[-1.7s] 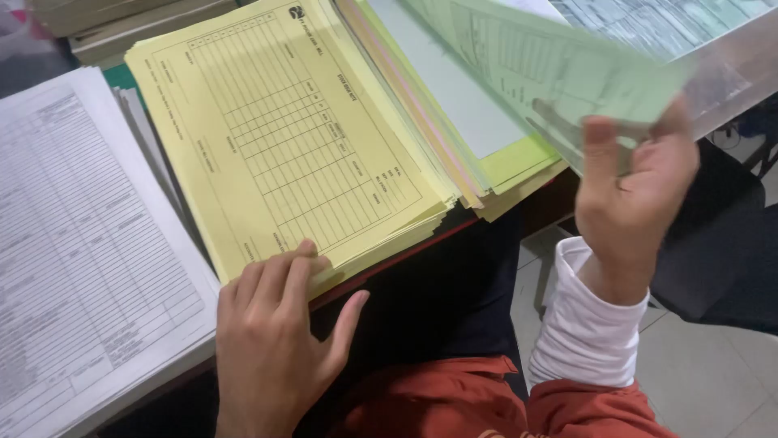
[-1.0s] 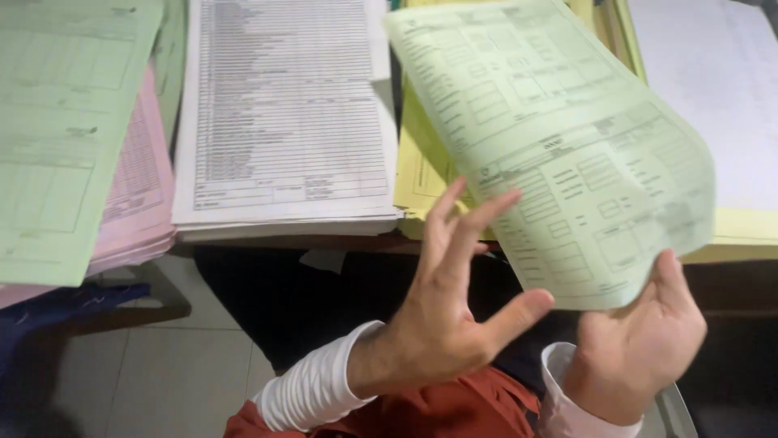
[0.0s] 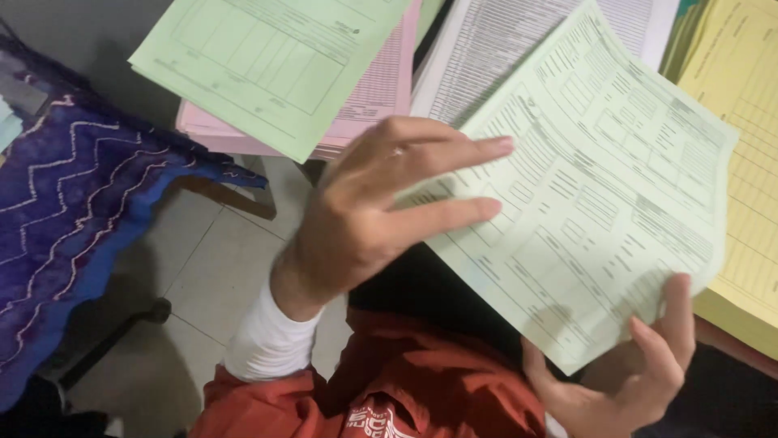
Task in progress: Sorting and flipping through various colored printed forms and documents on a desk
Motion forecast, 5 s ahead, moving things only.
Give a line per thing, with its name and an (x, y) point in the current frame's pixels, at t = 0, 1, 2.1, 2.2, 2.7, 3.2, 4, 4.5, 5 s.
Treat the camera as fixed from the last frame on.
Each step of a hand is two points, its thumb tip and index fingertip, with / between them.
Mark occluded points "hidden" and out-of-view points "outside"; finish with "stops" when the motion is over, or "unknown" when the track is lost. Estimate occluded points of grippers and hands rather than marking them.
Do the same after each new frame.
green docket form: (590, 183) (306, 24) (302, 17) (306, 19) outside stops
left hand: (488, 202)/(493, 192) (96, 70)/(84, 10) (154, 67)/(143, 45) (151, 67)/(142, 41) (280, 116)/(268, 106) (696, 287)/(731, 272) (743, 310)/(771, 302) (771, 320)/outside (664, 249)/(726, 191)
right hand: (527, 333)/(632, 324) (332, 113)/(301, 90) (282, 156)/(300, 97) (280, 158)/(300, 91) (593, 218)/(536, 192) unknown

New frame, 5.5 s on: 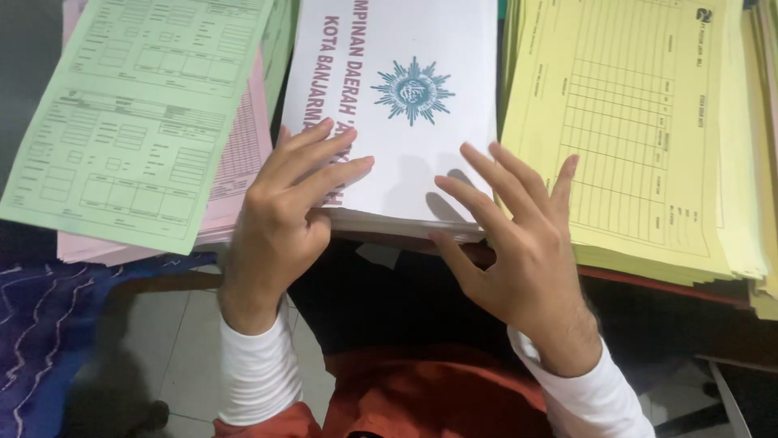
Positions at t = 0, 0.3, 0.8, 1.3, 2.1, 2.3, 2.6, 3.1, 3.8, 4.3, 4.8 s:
yellow stock issue form: (632, 109) (632, 109) (632, 109) (632, 109) (632, 109) (632, 109) (632, 109) (632, 109) (634, 131) (648, 116) (727, 122)
left hand: (308, 192)/(367, 156) (349, 241)/(328, 137) (339, 232)/(314, 130) (335, 230)/(319, 139) (400, 232)/(397, 196) (403, 232)/(393, 201) (420, 237)/(393, 201) (529, 256)/(546, 213) (547, 230)/(570, 226) (559, 239)/(567, 246) (556, 247)/(576, 242)
right hand: (435, 229)/(442, 181) (424, 234)/(430, 199) (424, 229)/(436, 194) (424, 222)/(434, 201) (420, 233)/(434, 207) (437, 245)/(449, 211) (570, 211)/(600, 180) (570, 269)/(603, 215) (710, 252)/(696, 240) (736, 259)/(705, 236) unknown

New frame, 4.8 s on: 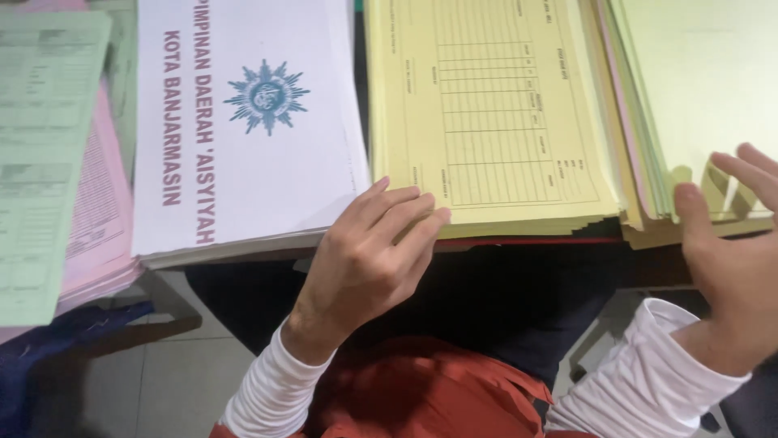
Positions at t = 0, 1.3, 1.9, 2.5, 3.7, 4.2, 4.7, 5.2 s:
pale yellow grid form: (711, 73) (654, 88) (492, 81) (498, 77) (493, 89) stops
green material request form: hidden (737, 86) (737, 86) (737, 86) (737, 86) (737, 86) (762, 103) outside
left hand: (429, 225)/(443, 216) (551, 232)/(569, 227) (449, 207)/(456, 211) (436, 204)/(445, 202) (457, 233)/(421, 202) (460, 234)/(425, 209) (460, 236)/(427, 216) (489, 239)/(453, 208)

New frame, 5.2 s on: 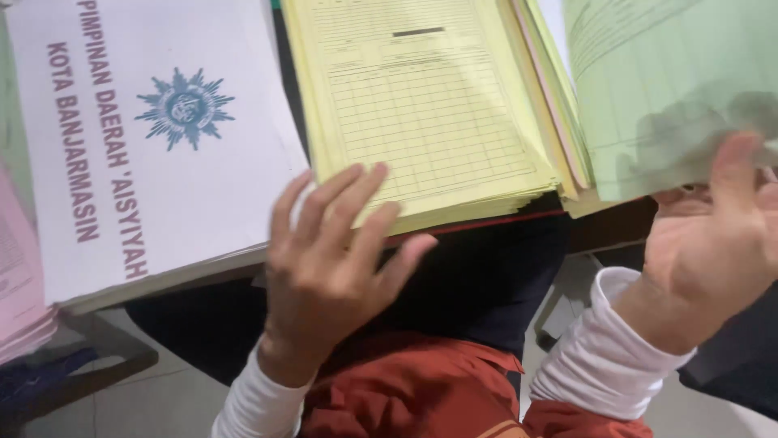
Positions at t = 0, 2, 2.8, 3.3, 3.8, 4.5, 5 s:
green material request form: (675, 79) outside outside outside outside outside outside
left hand: (437, 235)/(398, 209) outside outside outside outside outside outside
right hand: (734, 137)/(763, 129) outside outside unknown

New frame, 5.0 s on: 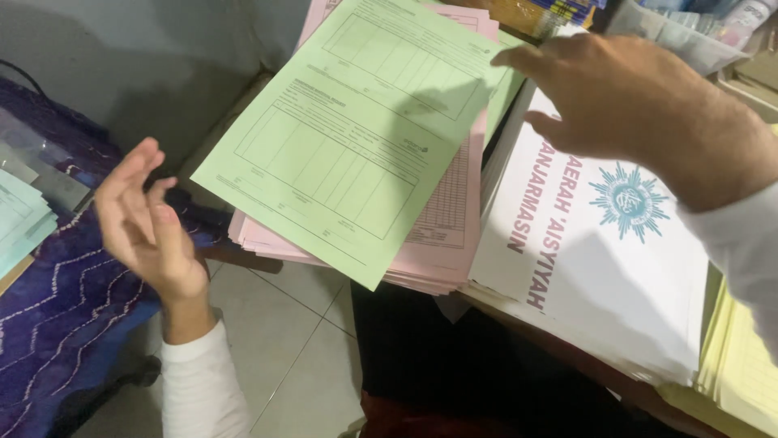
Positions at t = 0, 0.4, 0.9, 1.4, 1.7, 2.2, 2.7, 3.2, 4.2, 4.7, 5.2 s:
white form with text and boxes: hidden hidden outside outside outside outside outside outside outside (688, 252) (622, 222)
left hand: (164, 201)/(137, 164) (417, 340)/(407, 324) outside outside outside outside outside outside outside (544, 297)/(600, 318) (491, 270)/(535, 277)
right hand: (537, 118)/(499, 56) (660, 351)/(593, 300) outside outside outside outside outside outside outside (719, 366)/(706, 373) (651, 345)/(647, 339)

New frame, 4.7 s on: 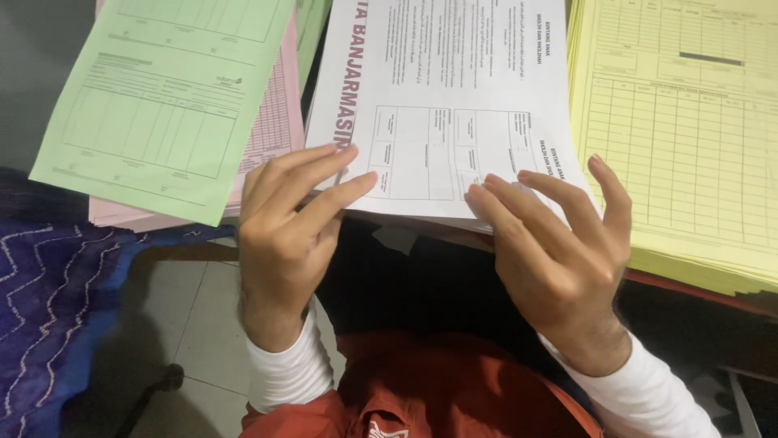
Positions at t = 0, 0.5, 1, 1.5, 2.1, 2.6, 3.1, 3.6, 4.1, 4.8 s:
white form with text and boxes: (468, 91) (428, 88) (428, 84) (428, 76) stops
left hand: (330, 177)/(372, 177) (287, 170)/(317, 161) (364, 205)/(321, 142) (355, 195)/(337, 143) (395, 213)/(372, 165) (416, 206)/(400, 198) (354, 203)/(327, 194) (445, 207)/(435, 177) (691, 271)/(757, 283) (728, 362)/(728, 362)
right hand: (490, 185)/(474, 195) (469, 194)/(442, 186) (471, 199)/(443, 177) (447, 204)/(449, 168) (471, 223)/(481, 167) outside outside outside outside outside

